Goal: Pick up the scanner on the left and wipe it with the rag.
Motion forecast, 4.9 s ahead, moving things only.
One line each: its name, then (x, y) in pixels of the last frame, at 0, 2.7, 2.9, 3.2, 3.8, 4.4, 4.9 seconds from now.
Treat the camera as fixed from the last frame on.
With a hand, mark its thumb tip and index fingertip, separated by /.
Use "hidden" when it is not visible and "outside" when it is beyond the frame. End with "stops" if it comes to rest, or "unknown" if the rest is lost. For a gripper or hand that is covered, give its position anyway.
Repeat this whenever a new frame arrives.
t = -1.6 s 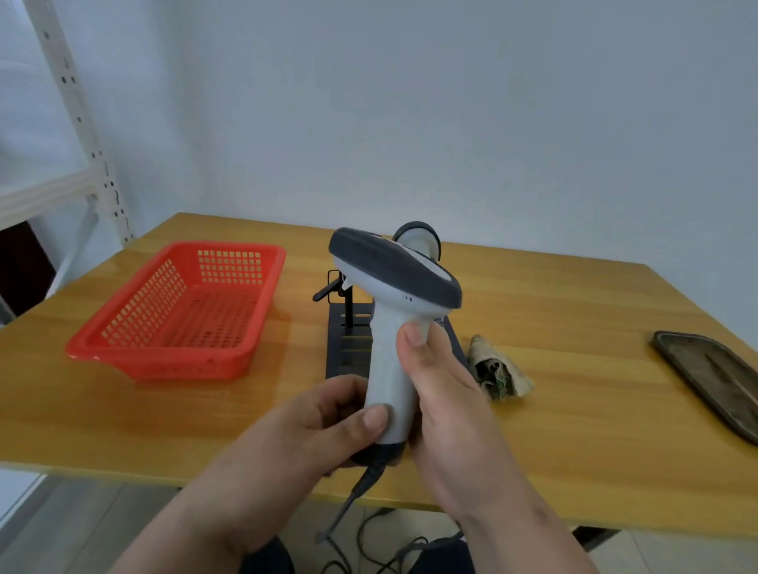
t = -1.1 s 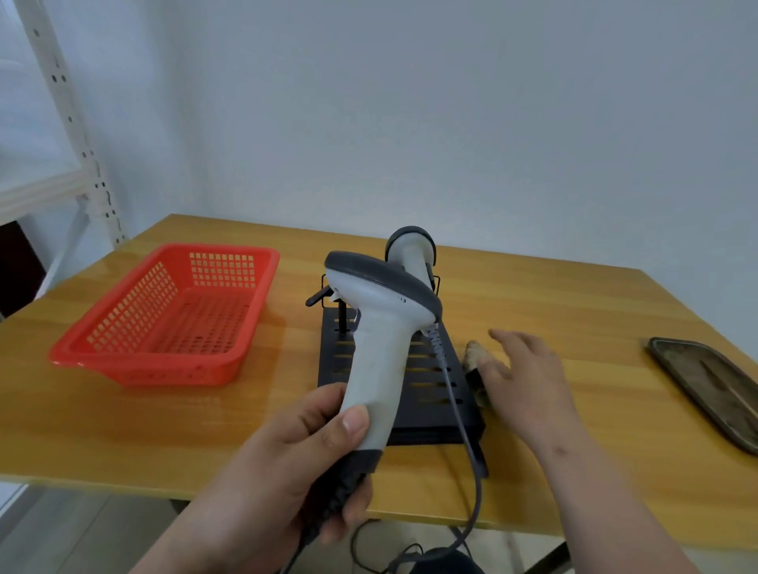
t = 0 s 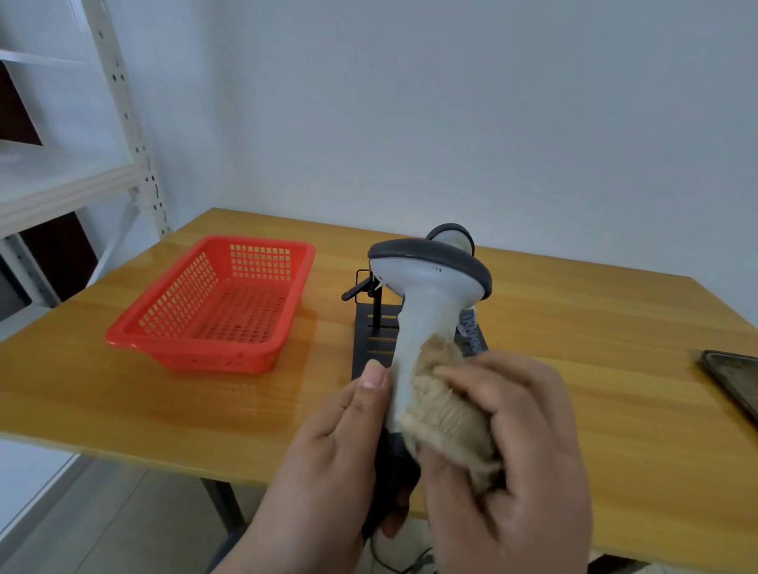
gray and black barcode scanner: (424, 325) hidden (423, 324) (398, 320) (397, 320) (416, 310) (415, 306)
beige rag: (448, 414) hidden (477, 324) (443, 348) (418, 434) (441, 438) (422, 464)

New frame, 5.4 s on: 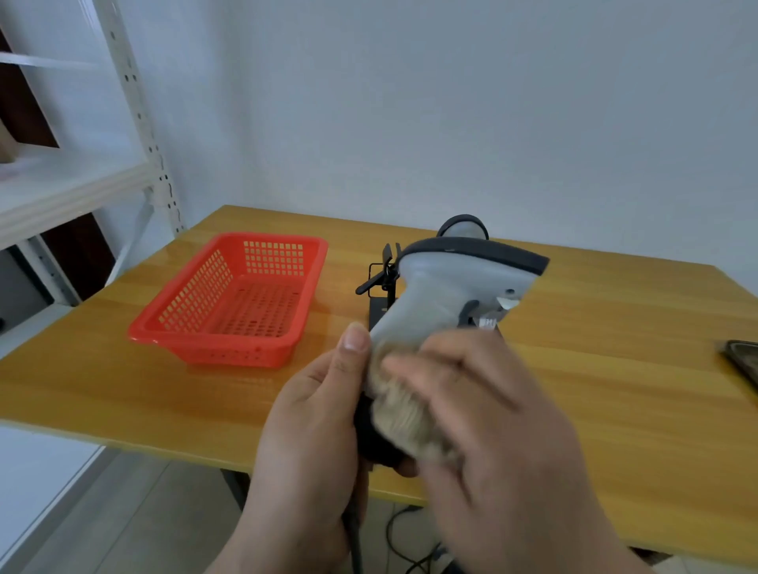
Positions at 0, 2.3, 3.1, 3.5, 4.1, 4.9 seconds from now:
gray and black barcode scanner: (429, 310) (419, 306) (440, 294) (425, 301) (424, 297) (402, 313)
beige rag: (406, 408) (483, 449) (440, 425) (436, 413) (435, 428) (452, 417)
left hand: (370, 327)/(421, 375) (359, 319)/(397, 348) (403, 324)/(444, 360) (376, 331)/(432, 371) (387, 351)/(432, 395) (389, 335)/(457, 377)
right hand: (436, 397)/(398, 348) (456, 458)/(417, 432) (421, 420)/(406, 371) (453, 399)/(413, 355) (447, 410)/(406, 370) (446, 418)/(408, 379)

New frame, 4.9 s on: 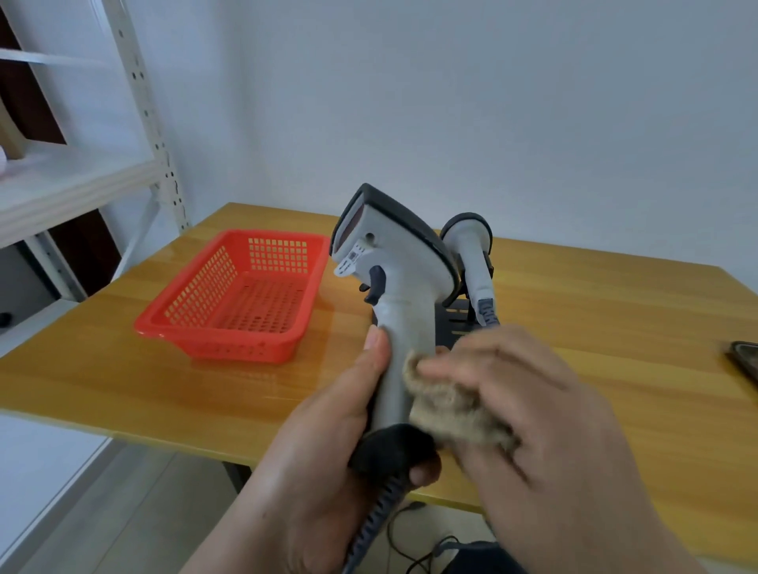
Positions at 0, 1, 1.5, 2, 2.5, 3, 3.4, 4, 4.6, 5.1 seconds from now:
gray and black barcode scanner: (405, 308) (388, 302) (410, 309) (424, 318) (429, 307) (436, 316) (424, 310) (427, 329) (420, 330) (432, 323)
beige rag: (454, 411) hidden hidden (463, 361) (466, 362) (472, 373) (486, 359) (472, 349) (459, 376) (478, 357)
left hand: (392, 329)/(459, 373) (362, 323)/(418, 364) (380, 340)/(417, 366) (408, 352)/(442, 387) (416, 324)/(464, 383) (419, 329)/(437, 324) (407, 343)/(435, 320) (444, 372)/(428, 339) (431, 364)/(417, 324) (449, 387)/(457, 375)

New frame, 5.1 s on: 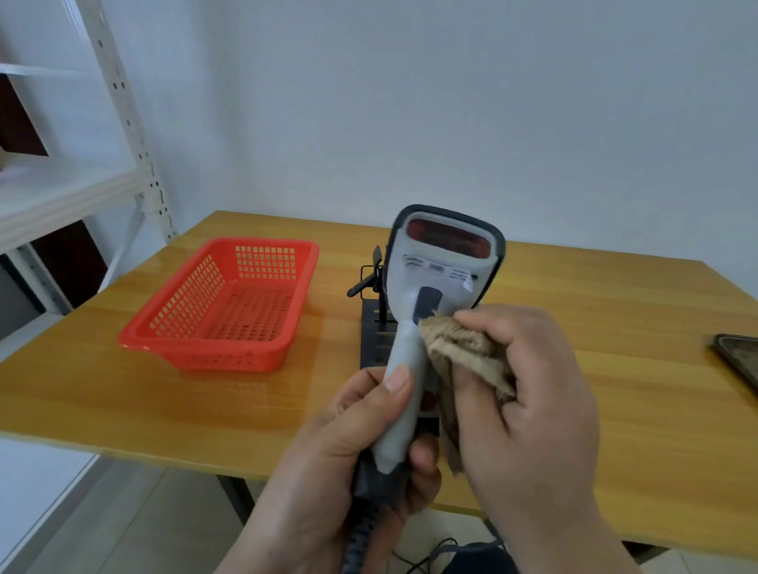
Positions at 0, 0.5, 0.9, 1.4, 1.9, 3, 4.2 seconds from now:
gray and black barcode scanner: (415, 329) (431, 338) (414, 328) (428, 335) (428, 348) (417, 343) (413, 358)
beige rag: (462, 361) (480, 356) (460, 363) (507, 360) (487, 352) (486, 353) (459, 350)
left hand: (430, 393)/(442, 380) (432, 381)/(482, 409) (418, 372)/(468, 392) (420, 363)/(476, 381) (417, 381)/(468, 396) (423, 373)/(475, 399) (396, 373)/(442, 424)
right hand: (467, 353)/(455, 322) (468, 354)/(465, 317) (452, 360)/(440, 324) (491, 352)/(487, 313) (493, 342)/(483, 309) (468, 351)/(459, 315) (460, 345)/(445, 310)

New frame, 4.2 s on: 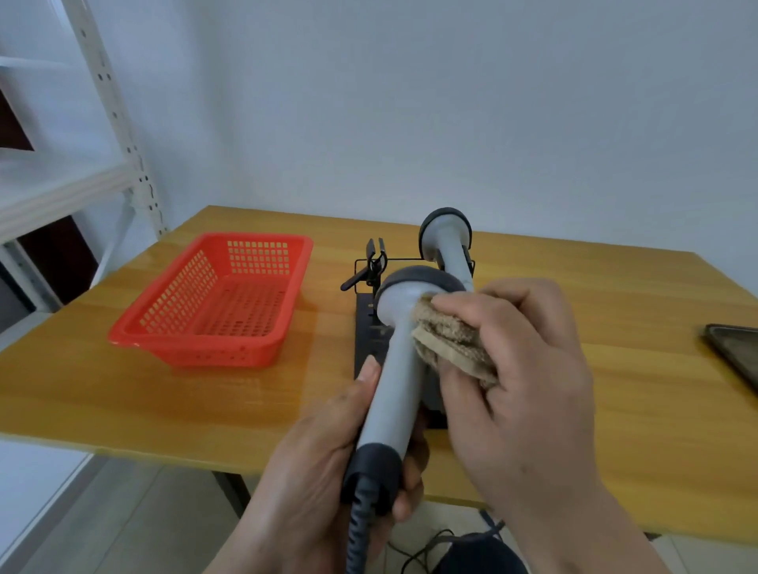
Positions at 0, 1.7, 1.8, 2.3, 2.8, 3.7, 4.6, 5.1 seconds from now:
gray and black barcode scanner: (405, 349) (354, 326) (367, 322) (405, 345) (400, 347) (393, 347) (380, 337) (387, 345)
beige rag: (452, 341) (456, 449) (453, 440) (471, 338) (444, 370) (460, 342) (510, 371) (498, 358)
left hand: (388, 364)/(435, 415) (372, 328)/(410, 353) (386, 336)/(420, 360) (432, 399)/(435, 374) (437, 402)/(426, 366) (416, 400)/(393, 326) (408, 377)/(375, 320) (409, 397)/(377, 320)
right hand: (453, 336)/(438, 302) (425, 453)/(392, 434) (425, 426)/(401, 404) (466, 335)/(447, 287) (460, 363)/(436, 318) (468, 328)/(447, 282) (498, 316)/(476, 308) (476, 305)/(461, 321)

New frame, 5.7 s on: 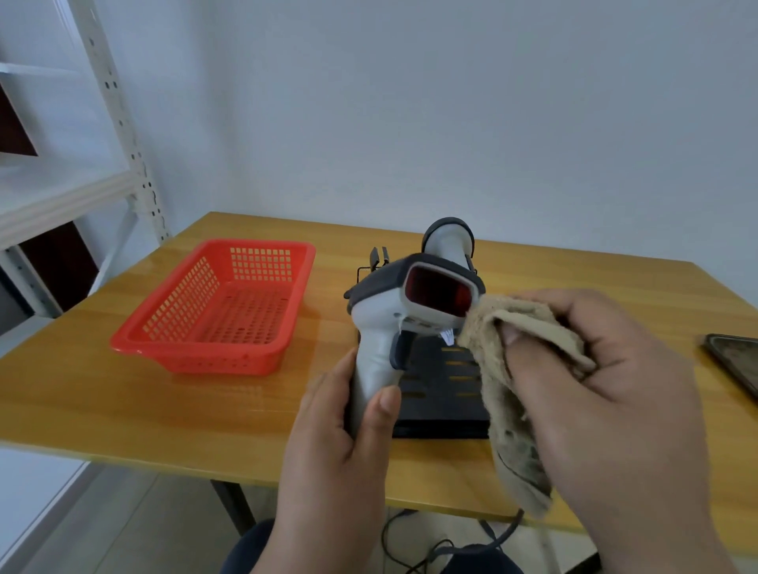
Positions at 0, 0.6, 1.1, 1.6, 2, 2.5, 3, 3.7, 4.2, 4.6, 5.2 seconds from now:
gray and black barcode scanner: (385, 346) (389, 350) (393, 352) (391, 349) (383, 344) (385, 342) (399, 341) (400, 343) (382, 340) (381, 332) (376, 332)
beige rag: (509, 367) (484, 333) (483, 343) (459, 343) (480, 343) (493, 338) (480, 334) (483, 335) (496, 345) (511, 335) (477, 325)
left hand: (403, 401)/(386, 339) (404, 396)/(382, 329) (410, 409)/(391, 335) (404, 386)/(401, 346) (401, 394)/(376, 330) (397, 389)/(379, 327) (414, 387)/(386, 315) (415, 388)/(382, 317) (390, 382)/(356, 316) (378, 361)/(375, 331) (386, 367)/(367, 321)
right hand: (498, 307)/(476, 326) (472, 327)/(456, 306) (477, 337)/(455, 306) (459, 335)/(440, 302) (472, 335)/(451, 312) (487, 329)/(470, 304) (480, 324)/(468, 287) (489, 329)/(471, 293) (494, 340)/(467, 314) (496, 308)/(468, 298) (474, 323)/(452, 293)

